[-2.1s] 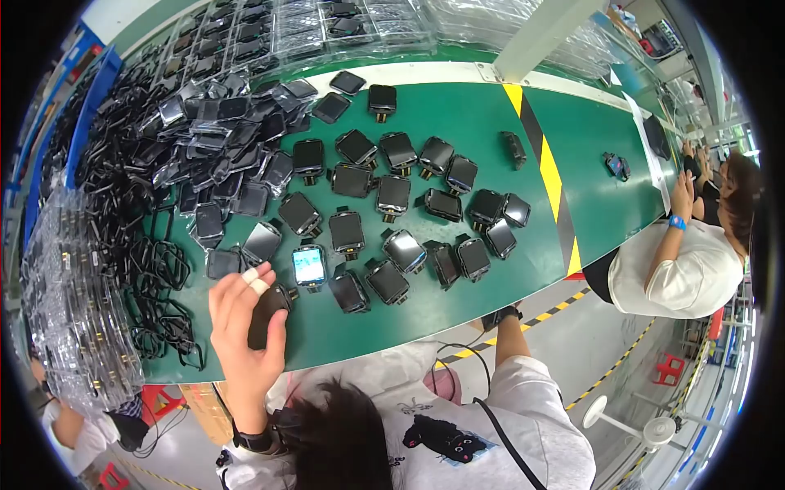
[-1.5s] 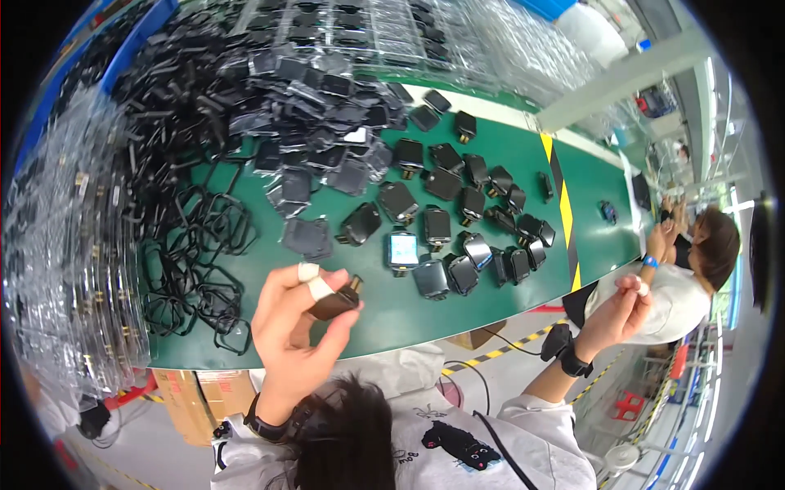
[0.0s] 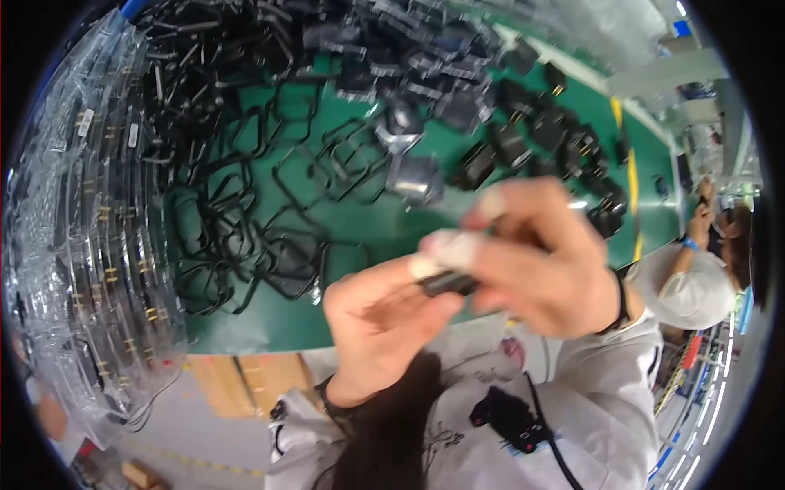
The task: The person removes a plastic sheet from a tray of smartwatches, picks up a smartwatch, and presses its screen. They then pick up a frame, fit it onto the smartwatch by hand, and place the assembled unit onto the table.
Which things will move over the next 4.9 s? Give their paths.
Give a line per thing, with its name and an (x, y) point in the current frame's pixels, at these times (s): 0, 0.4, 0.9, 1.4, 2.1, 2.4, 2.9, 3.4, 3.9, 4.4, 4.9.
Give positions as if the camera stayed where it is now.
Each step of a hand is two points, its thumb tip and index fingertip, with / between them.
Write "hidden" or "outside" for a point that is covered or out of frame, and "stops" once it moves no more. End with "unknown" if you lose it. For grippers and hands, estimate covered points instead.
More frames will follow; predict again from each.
black smartwatch: (448, 283) (387, 276) (341, 257) (391, 245) (456, 255) (454, 261) (460, 312) (440, 293) (422, 248) stops
black smartwatch: (476, 165) (476, 165) (476, 165) (476, 165) (476, 165) (476, 165) (476, 165) (476, 165) (412, 222) (323, 302) (354, 248)
black watch frame: hidden hidden hidden hidden hidden hidden hidden hidden hidden (331, 169) (469, 126)
dark glass screen cover: (415, 178) (415, 178) (473, 250) (487, 319) (467, 272) (459, 267) (461, 316) (442, 296) hidden hidden hidden
left hand: (447, 305)/(433, 232) (399, 321)/(359, 257) (327, 300)/(267, 244) (384, 285)/(346, 219) (448, 301)/(437, 218) (448, 300)/(437, 222) (447, 298)/(444, 284) (437, 295)/(422, 280) (415, 284)/(365, 197) (307, 322)/(291, 224) (349, 290)/(320, 199)
right hand: (465, 319)/(446, 240) (453, 250)/(438, 213) (481, 264)/(467, 249) (507, 315)/(526, 325) (476, 289)/(493, 237) (461, 281)/(482, 229) (465, 307)/(486, 288) (474, 307)/(474, 259) (472, 239)/(452, 172) (392, 191)/(345, 168) (499, 120)/(483, 97)

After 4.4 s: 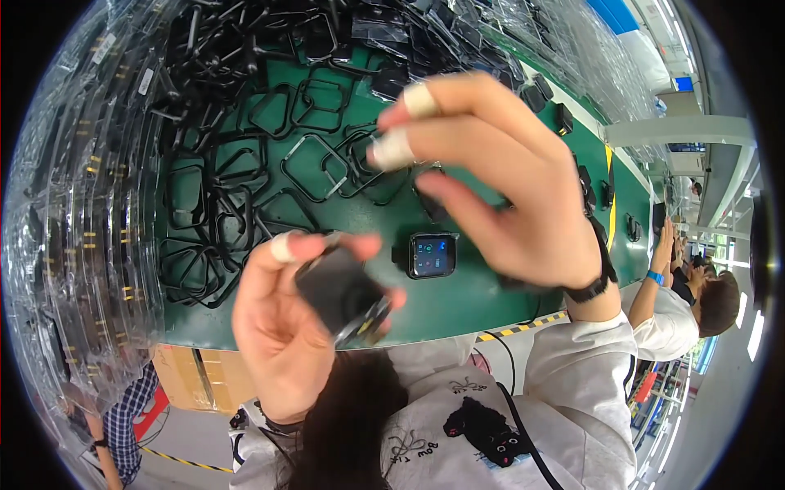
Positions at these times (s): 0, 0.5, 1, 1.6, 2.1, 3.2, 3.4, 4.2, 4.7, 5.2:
black smartwatch: (343, 294) (371, 243) (439, 238) (348, 219) (391, 193) (469, 247) (468, 277) (471, 316) (471, 291) (450, 241)
black watch frame: (374, 159) (519, 151) (436, 227) hidden hidden hidden hidden hidden hidden hidden
dark glass screen cover: (435, 188) (435, 188) (436, 188) (437, 188) (462, 251) (475, 261) (469, 283) (470, 320) (470, 299) (449, 243)
left hand: (339, 313)/(316, 207) (366, 285)/(349, 187) (432, 279)/(394, 192) (313, 259)/(293, 198) (371, 255)/(306, 166) (471, 305)/(437, 218) (463, 300)/(443, 249) (451, 303)/(457, 295) (455, 292)/(462, 264) (440, 253)/(443, 212)
right hand: (426, 194)/(396, 161) (546, 153)/(537, 130) (477, 213)/(474, 187) (461, 199)/(466, 162) (470, 266)/(468, 216) (472, 265)/(494, 223) (473, 294)/(491, 251) (483, 335)/(500, 293) (496, 298)/(503, 269) (500, 260)/(521, 208)

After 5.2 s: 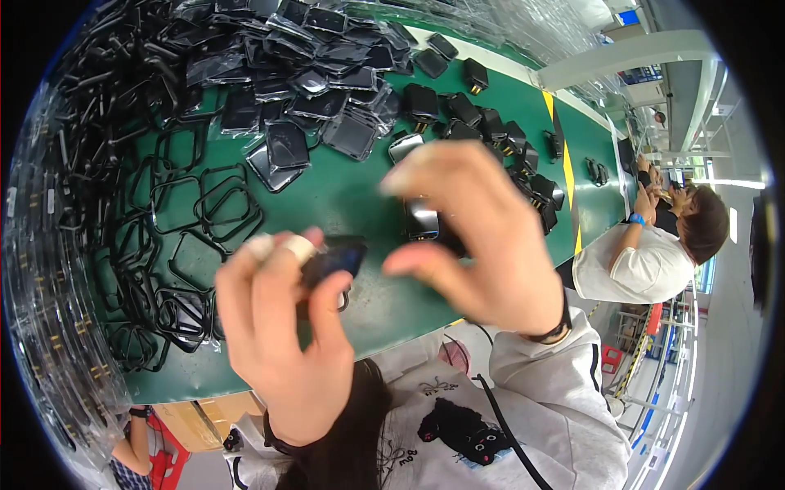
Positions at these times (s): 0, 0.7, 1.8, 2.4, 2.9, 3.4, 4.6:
black smartwatch: (334, 263) (323, 232) stops
black smartwatch: hidden (257, 300) (258, 259) (273, 257) (255, 248) (265, 259) (370, 312)
dark glass screen cover: hidden hidden hidden (362, 52) (333, 66) (347, 310) (379, 315)
left hand: (332, 276)/(305, 240) (252, 335)/(238, 253) (277, 314)/(230, 231) (276, 303)/(236, 233) (260, 282)/(224, 217) (291, 331)/(224, 212) (368, 309)/(351, 281)
right hand: (394, 272)/(395, 210) (307, 234)/(274, 195) (314, 241)/(310, 211) (368, 59)/(361, 37) (357, 78)/(354, 58) (397, 307)/(397, 303) (394, 331)/(388, 289)

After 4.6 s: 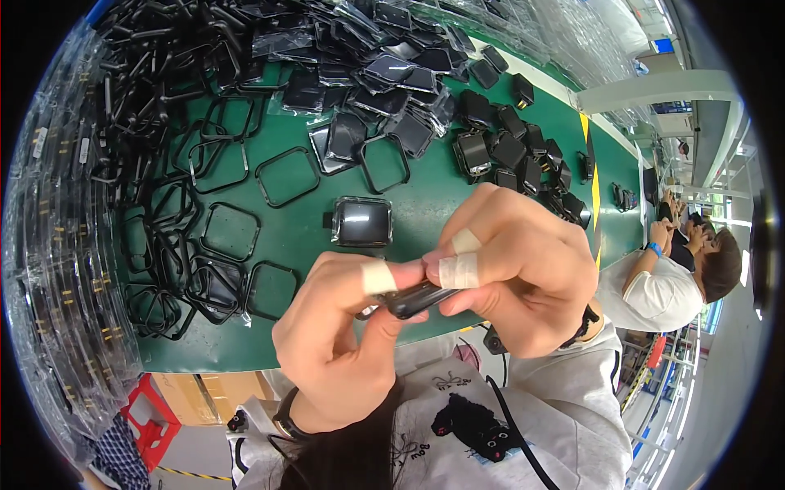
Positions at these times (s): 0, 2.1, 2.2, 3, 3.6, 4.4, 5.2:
black smartwatch: (417, 298) hidden hidden hidden (432, 262) stops
black smartwatch: hidden (354, 269) (347, 271) (346, 219) (373, 254) (403, 277) (394, 299)
black watch frame: (384, 163) (363, 251) (356, 251) hidden hidden hidden hidden
dark glass screen cover: hidden hidden hidden (375, 260) (411, 307) (404, 283) (397, 303)
left hand: (406, 298)/(399, 268) (345, 321)/(324, 240) (332, 318)/(315, 239) (317, 263)/(288, 183) (360, 306)/(329, 186) (401, 304)/(379, 229) (393, 312)/(381, 298)
right hand: (433, 319)/(436, 278) (396, 250)/(367, 199) (392, 245)/(360, 196) (410, 259)/(405, 256) (453, 290)/(461, 318) (416, 275)/(422, 243) (416, 329)/(414, 268)

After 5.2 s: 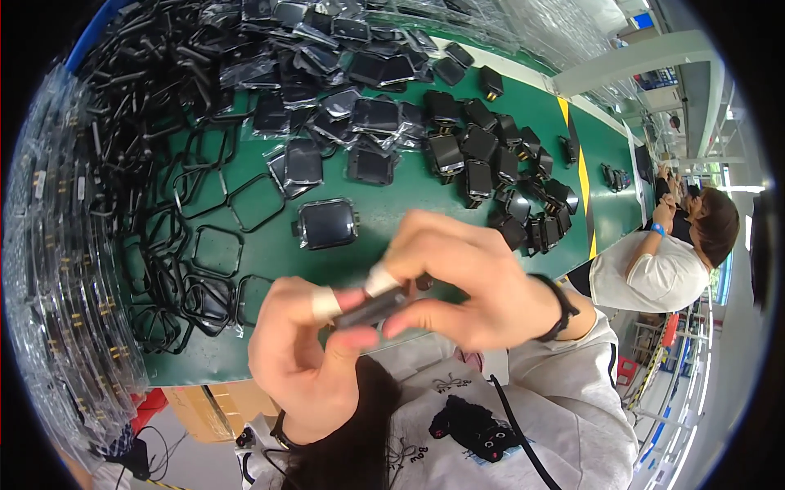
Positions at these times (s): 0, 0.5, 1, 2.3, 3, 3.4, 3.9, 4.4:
black smartwatch: (370, 307) (335, 279) stops
black smartwatch: hidden (398, 263) (182, 304) (297, 275) (355, 282) (366, 292) (406, 322) (383, 216)
dark glass screen cover: hidden hidden hidden (412, 300) (363, 290) (370, 299) (407, 327) hidden
left hand: (368, 320)/(353, 307) (310, 312)/(286, 231) (170, 353)/(151, 273) (271, 304)/(255, 246) (372, 316)/(346, 235) (361, 303)/(332, 249) (386, 313)/(386, 301) (394, 241)/(363, 195)
right hand: (395, 334)/(384, 274) (412, 238)/(386, 198) (270, 239)/(263, 219) (430, 328)/(458, 334) (396, 282)/(376, 258) (383, 306)/(375, 265) (410, 330)/(408, 291) (442, 127)/(436, 86)

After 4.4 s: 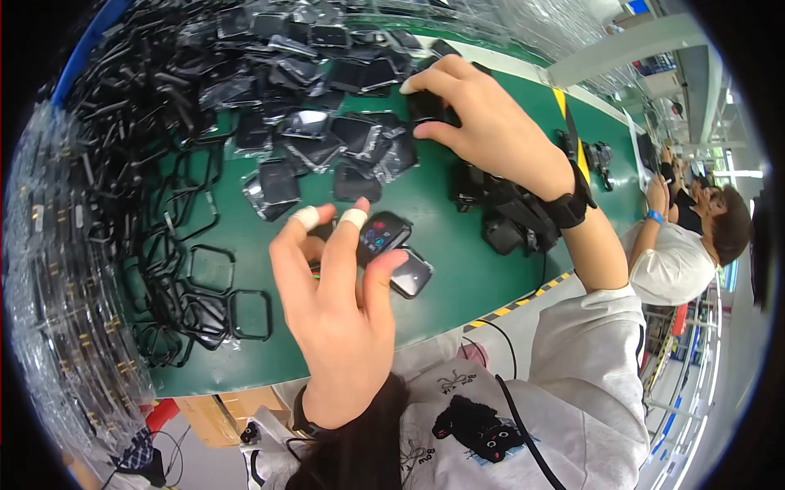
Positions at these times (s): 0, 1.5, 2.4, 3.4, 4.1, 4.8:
black smartwatch: (427, 107) (284, 297) (232, 278) (333, 295) (429, 371) (480, 384)
dark glass screen cover: hidden hidden (302, 130) (373, 350) (422, 367) (469, 376)
left hand: (383, 250)/(347, 207) (322, 336)/(262, 272) (214, 308)/(193, 254) (335, 339)/(281, 252) (398, 362)/(362, 314) (461, 380)/(467, 374)
right hand: (429, 130)/(419, 90) (333, 262)/(291, 242) (316, 136)/(330, 107) (424, 317)/(405, 318) (447, 359)/(481, 304) (459, 383)/(480, 352)

